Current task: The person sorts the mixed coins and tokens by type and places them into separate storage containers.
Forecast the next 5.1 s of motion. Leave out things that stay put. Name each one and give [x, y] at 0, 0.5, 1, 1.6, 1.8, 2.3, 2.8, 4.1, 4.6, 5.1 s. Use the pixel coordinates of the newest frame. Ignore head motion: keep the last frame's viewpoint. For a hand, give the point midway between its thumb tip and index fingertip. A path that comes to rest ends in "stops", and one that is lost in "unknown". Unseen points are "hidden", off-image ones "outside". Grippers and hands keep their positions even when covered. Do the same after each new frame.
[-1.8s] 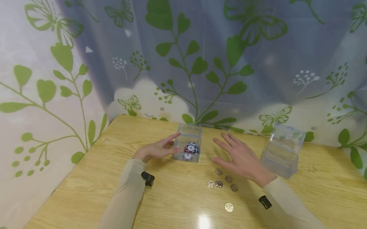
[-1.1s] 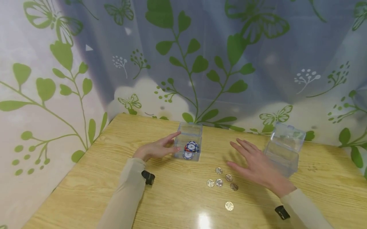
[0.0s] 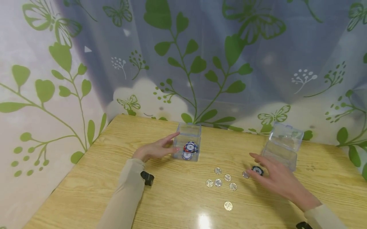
black poker chip: [257, 170] [257, 170] [258, 171] [255, 179] [255, 179] [255, 180] [256, 179] [243, 166] [226, 156] [209, 149]
right hand: [246, 160] [252, 166] [254, 169] [250, 177] [250, 177] [251, 178] [253, 177] [240, 165] [224, 156] [208, 149]

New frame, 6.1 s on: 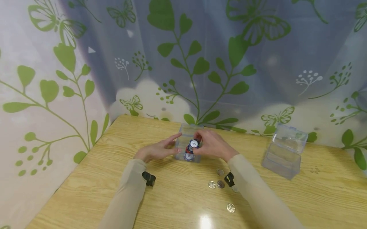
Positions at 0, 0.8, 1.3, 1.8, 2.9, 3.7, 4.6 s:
clear plastic box with hinged lid: [285, 151] [285, 151] [285, 151] [285, 151] [285, 151] [276, 154] [272, 156]
right hand: [194, 144] [191, 145] [191, 149] [196, 145] [275, 153] [282, 158] [278, 161]

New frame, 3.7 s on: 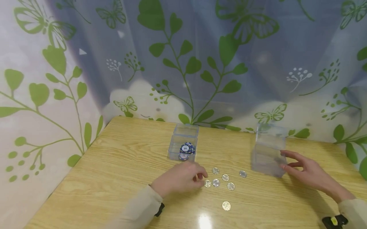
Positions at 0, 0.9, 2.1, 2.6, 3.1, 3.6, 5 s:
pale gold coin: [208, 184] [207, 185] [205, 185] [205, 185] [205, 187] [209, 181] [220, 182]
left hand: [204, 177] [207, 182] [203, 182] [202, 182] [200, 184] [207, 181] [212, 172]

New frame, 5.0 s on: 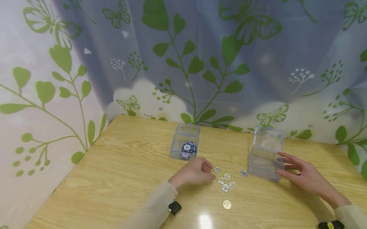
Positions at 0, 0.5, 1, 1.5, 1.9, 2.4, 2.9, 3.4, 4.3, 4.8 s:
pale gold coin: [221, 181] [221, 181] [221, 181] [220, 180] [220, 177] [220, 178] [220, 174] stops
left hand: [213, 171] [223, 180] [222, 177] [219, 179] [219, 176] [217, 177] [215, 177] [215, 167] [212, 167] [211, 165]

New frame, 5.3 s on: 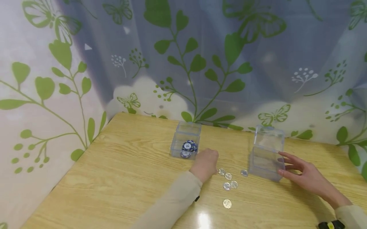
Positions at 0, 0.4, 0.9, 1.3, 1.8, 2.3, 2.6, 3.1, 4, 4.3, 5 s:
silver coin: [227, 186] [227, 186] [227, 186] [227, 186] [227, 186] [227, 185] [226, 184] [226, 183] [228, 173] [235, 161] [267, 153]

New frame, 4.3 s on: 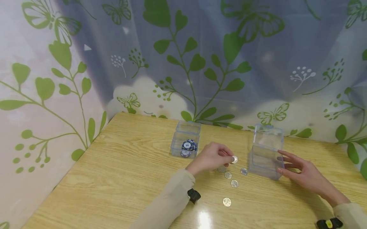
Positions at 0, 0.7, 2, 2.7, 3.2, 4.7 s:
silver coin: [234, 160] [266, 151] [263, 172] stops
gold coin: [227, 202] [227, 202] [227, 202] [228, 202] [229, 201] [233, 175]
left hand: [232, 157] [261, 151] [239, 174] [226, 197] [226, 197] [231, 173]

